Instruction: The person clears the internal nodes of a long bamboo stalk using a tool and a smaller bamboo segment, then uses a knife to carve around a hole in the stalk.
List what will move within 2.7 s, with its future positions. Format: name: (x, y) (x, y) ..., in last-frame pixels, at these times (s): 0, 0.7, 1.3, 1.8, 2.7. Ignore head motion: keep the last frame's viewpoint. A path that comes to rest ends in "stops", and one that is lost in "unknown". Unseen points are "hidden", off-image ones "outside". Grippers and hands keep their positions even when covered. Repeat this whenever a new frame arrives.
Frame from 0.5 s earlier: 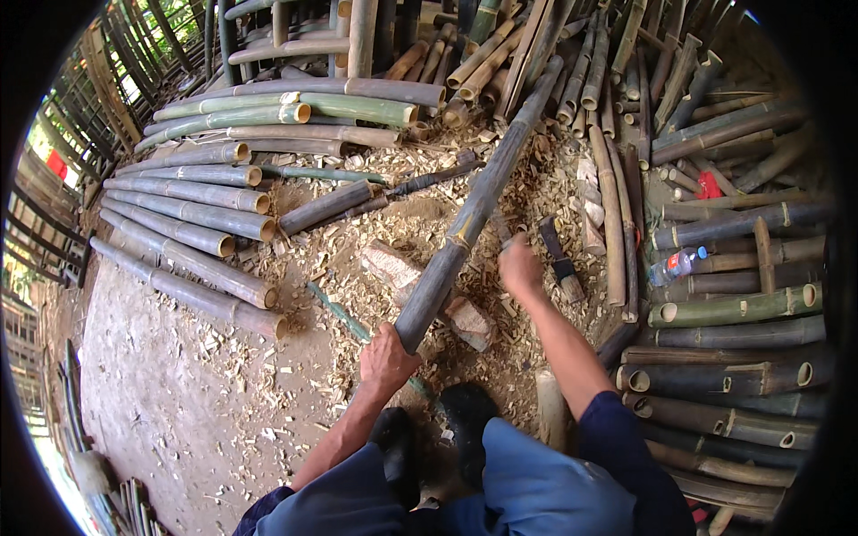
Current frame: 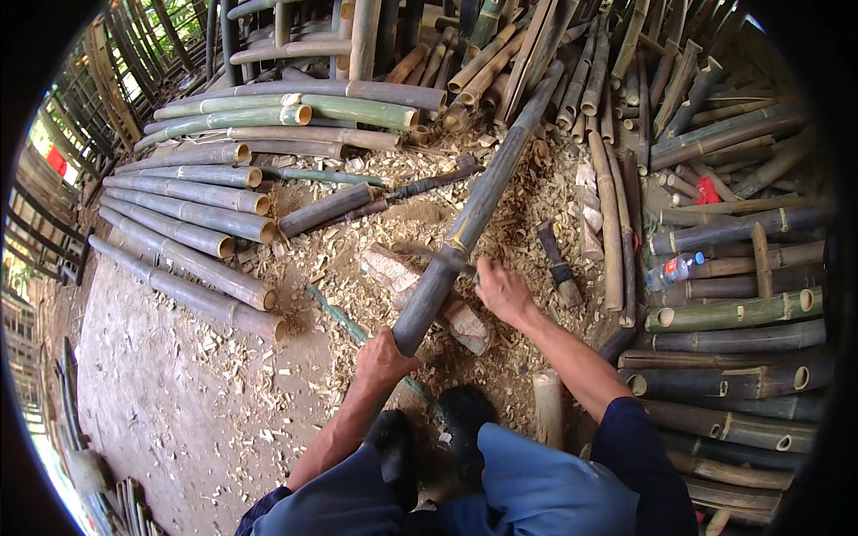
carving knife: (440, 259) (463, 258) (462, 246) (476, 253) (432, 276)

